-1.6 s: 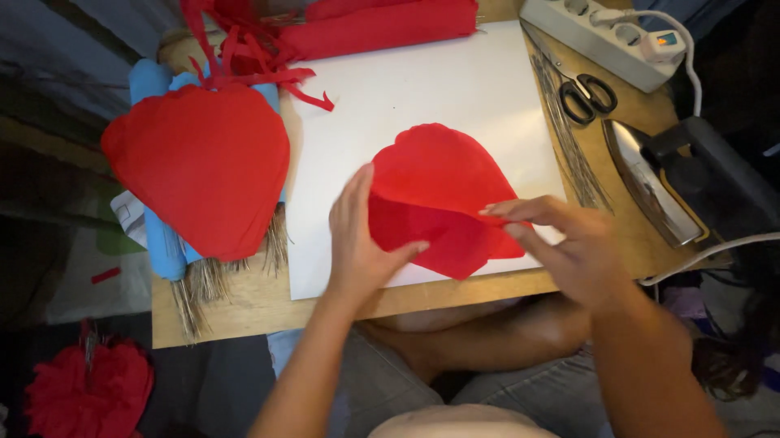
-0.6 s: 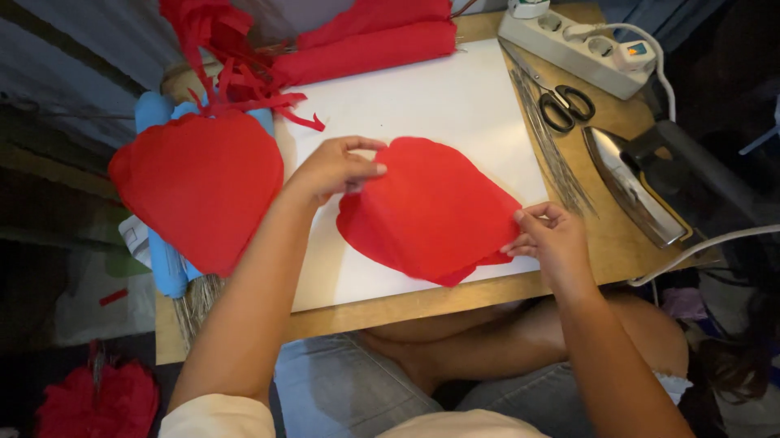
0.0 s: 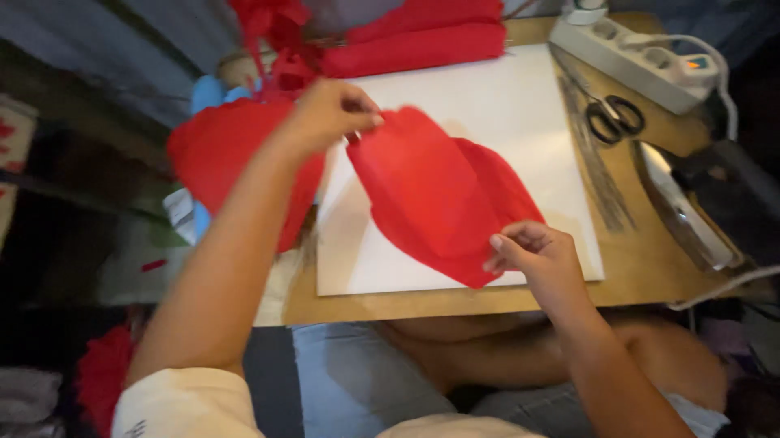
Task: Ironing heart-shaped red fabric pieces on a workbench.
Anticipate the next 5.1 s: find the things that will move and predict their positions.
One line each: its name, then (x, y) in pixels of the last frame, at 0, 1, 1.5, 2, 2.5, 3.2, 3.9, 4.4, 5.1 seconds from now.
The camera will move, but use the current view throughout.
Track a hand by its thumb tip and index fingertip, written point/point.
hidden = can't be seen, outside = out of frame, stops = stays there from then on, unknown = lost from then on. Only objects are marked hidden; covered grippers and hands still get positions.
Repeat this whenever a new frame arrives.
clothes iron: (701, 203) (701, 203) (701, 203) (689, 203) (622, 186) (468, 203) (544, 152) (447, 224) (522, 267)
heart-shaped red fabric piece: (427, 189) (273, 169) (249, 168) stops
left hand: (379, 120)/(378, 119) (291, 92)/(289, 92) (296, 155)/(281, 112) (480, 232)/(466, 180) (434, 265)/(426, 224) (423, 276)/(420, 241) (405, 250)/(404, 209) (447, 114)/(455, 117) (448, 166)/(448, 150)
right hand: (493, 238)/(493, 244) (282, 229)/(279, 235) (460, 220)/(459, 207) (685, 173)/(740, 174) (623, 160)/(684, 170) (446, 185)/(480, 171) (531, 123)/(582, 124) (427, 215)/(457, 193) (506, 288)/(530, 251)

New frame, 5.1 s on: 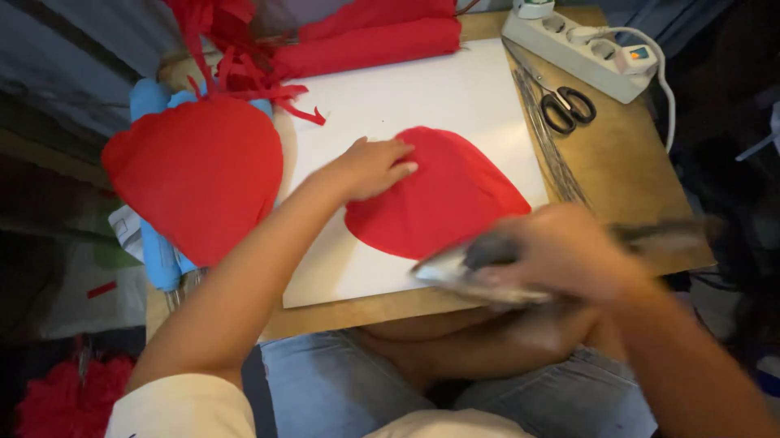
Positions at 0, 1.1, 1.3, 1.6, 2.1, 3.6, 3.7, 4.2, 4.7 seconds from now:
clothes iron: (494, 265) (639, 179) (644, 176) (678, 176) (678, 176) (641, 185) (644, 185) (541, 192) (411, 198)
heart-shaped red fabric piece: (429, 197) (432, 188) (429, 184) (425, 180) (454, 189) (423, 179) (419, 176) (409, 200) (409, 200)
left hand: (414, 164)/(413, 148) (453, 232)/(453, 232) (437, 215)/(446, 209) (459, 202)/(458, 176) (434, 240)/(405, 163) (353, 167)/(340, 140) (346, 190)/(341, 167) (400, 264)/(390, 224) (385, 265)/(375, 229)
right hand: (480, 286)/(501, 246) (630, 142)/(670, 151) (637, 142)/(701, 121) (461, 219)/(452, 173) (530, 160)/(515, 160) (648, 140)/(710, 136) (646, 145)/(691, 152) (521, 155)/(557, 161) (383, 190)/(412, 173)

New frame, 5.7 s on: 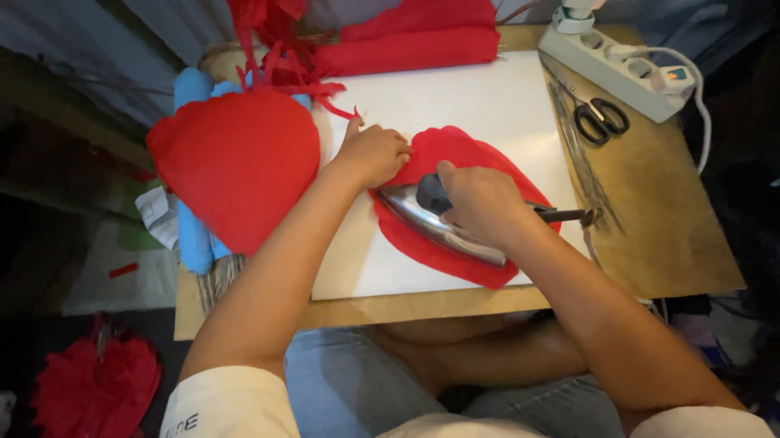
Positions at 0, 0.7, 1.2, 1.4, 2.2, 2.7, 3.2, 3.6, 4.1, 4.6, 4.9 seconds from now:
clothes iron: (451, 219) (453, 222) (455, 245) (469, 263) (471, 201) (477, 178) (490, 187) (520, 210) (587, 201) (481, 234) (524, 262)
heart-shaped red fabric piece: (457, 195) (457, 195) (457, 195) (457, 195) (457, 195) (457, 195) (457, 195) (457, 195) (452, 218) (443, 211) (443, 211)
stack of red fabric hearts: (466, 225) (466, 225) (466, 225) (466, 225) (466, 225) (466, 225) (466, 225) (466, 225) (490, 236) (479, 222) (479, 222)
left hand: (408, 156)/(410, 154) (401, 160)/(407, 155) (404, 180)/(405, 161) (404, 181)/(411, 157) (444, 197)/(405, 162) (461, 207)/(423, 172) (457, 211)/(427, 175) (456, 211)/(428, 174) (438, 199)/(444, 171) (448, 181)/(455, 162) (454, 192)/(458, 164)
right hand: (453, 221)/(449, 179) (443, 224)/(447, 184) (429, 236)/(451, 213) (442, 270)/(463, 240) (444, 175)/(476, 164) (454, 144)/(488, 136) (470, 153)/(504, 146) (494, 178)/(535, 175) (574, 185)/(604, 171) (453, 244)/(479, 219) (497, 277)/(519, 249)

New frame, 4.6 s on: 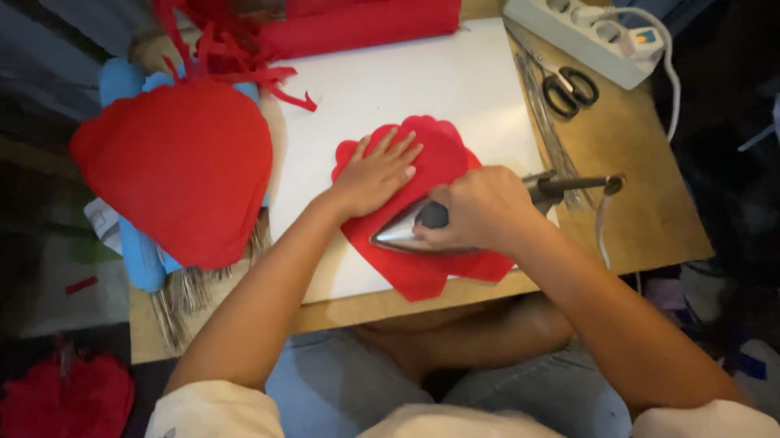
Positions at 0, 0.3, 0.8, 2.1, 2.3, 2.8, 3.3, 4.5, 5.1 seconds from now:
clothes iron: (448, 225) (496, 252) (691, 181) (663, 171) (663, 171) (663, 171) (663, 171) (663, 171) (657, 167)
heart-shaped red fabric piece: (408, 201) (408, 201) (408, 201) (401, 160) (432, 115) (344, 179) (181, 154) (177, 168) (177, 168)
stack of red fabric hearts: (445, 219) (445, 219) (445, 219) (445, 219) (445, 219) (445, 219) (445, 219) (432, 199) (458, 210)
left hand: (413, 169)/(421, 147) (420, 180)/(424, 150) (458, 262)/(446, 193) (430, 255)/(396, 207) (434, 255)/(423, 213) (301, 164)/(324, 162) (125, 139)/(119, 131) (455, 248)/(461, 237) (453, 253)/(443, 214)
right hand: (420, 237)/(447, 208) (466, 270)/(489, 237) (667, 140)/(708, 155) (459, 155)/(455, 146) (484, 90)/(481, 81) (368, 292)/(366, 272) (447, 235)/(446, 217) (488, 231)/(494, 219) (661, 124)/(705, 130)

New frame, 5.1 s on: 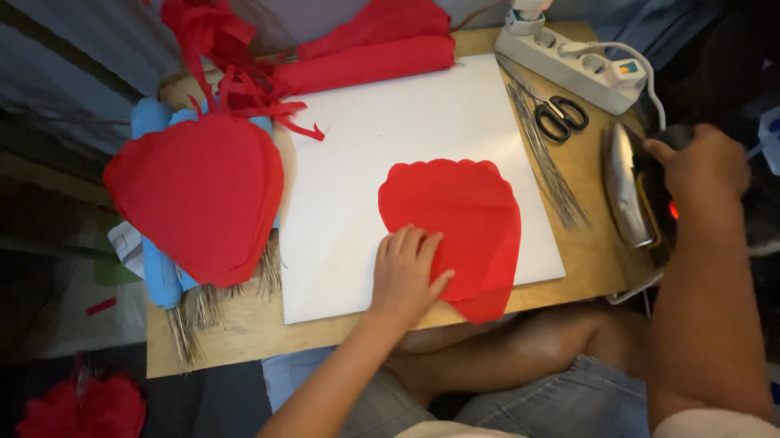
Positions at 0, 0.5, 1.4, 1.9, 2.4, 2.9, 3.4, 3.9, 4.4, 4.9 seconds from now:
clothes iron: (646, 185) (493, 211) (460, 218) (461, 219) (453, 199) (470, 181) (473, 178) (473, 179) (471, 178) (498, 168)
left hand: (450, 271)/(439, 233) (457, 276)/(445, 253) (439, 280)/(442, 265) stops
right hand: (646, 145)/(690, 149) (467, 190)/(500, 171) (459, 230)/(461, 178) (458, 222)/(462, 178) (453, 204)/(463, 165) (466, 175)/(506, 156) (465, 182)/(500, 157) (468, 184)/(492, 155) (472, 182)/(490, 153) (481, 155)/(512, 138)

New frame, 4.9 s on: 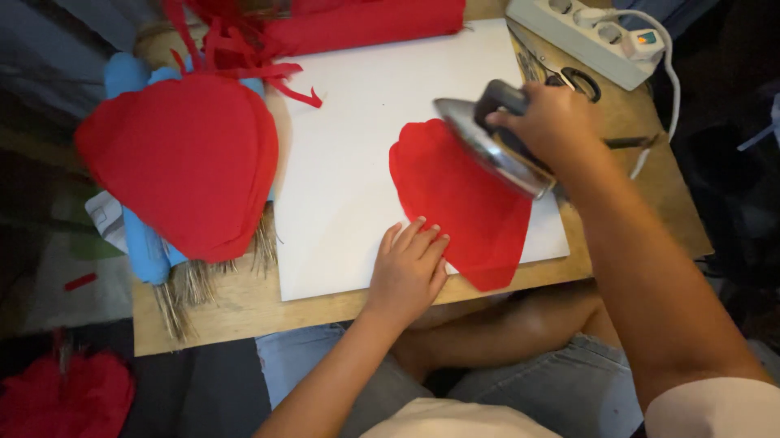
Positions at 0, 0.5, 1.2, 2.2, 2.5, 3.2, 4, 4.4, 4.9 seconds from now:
clothes iron: (506, 141) (605, 127) (482, 184) (509, 186) (558, 174) (571, 151) (458, 192) (462, 193) (466, 197)
stack of red fabric hearts: (463, 197) (455, 182) (447, 179) (447, 179) (460, 182) (469, 177) (461, 180) stops
left hand: (444, 260)/(448, 240) (461, 203)/(432, 152) (452, 199)/(411, 154) (454, 206)/(413, 155) (454, 206)/(411, 156) (488, 172)/(436, 137) (426, 226)/(394, 171) (426, 233)/(391, 172) (427, 237)/(393, 173)
right hand: (488, 127)/(521, 109) (629, 79)/(653, 73) (461, 147)/(501, 145) (487, 155)/(526, 144) (537, 142)/(575, 136) (560, 110)/(610, 112) (440, 159)/(476, 149) (445, 155)/(481, 147) (445, 160)/(482, 151)

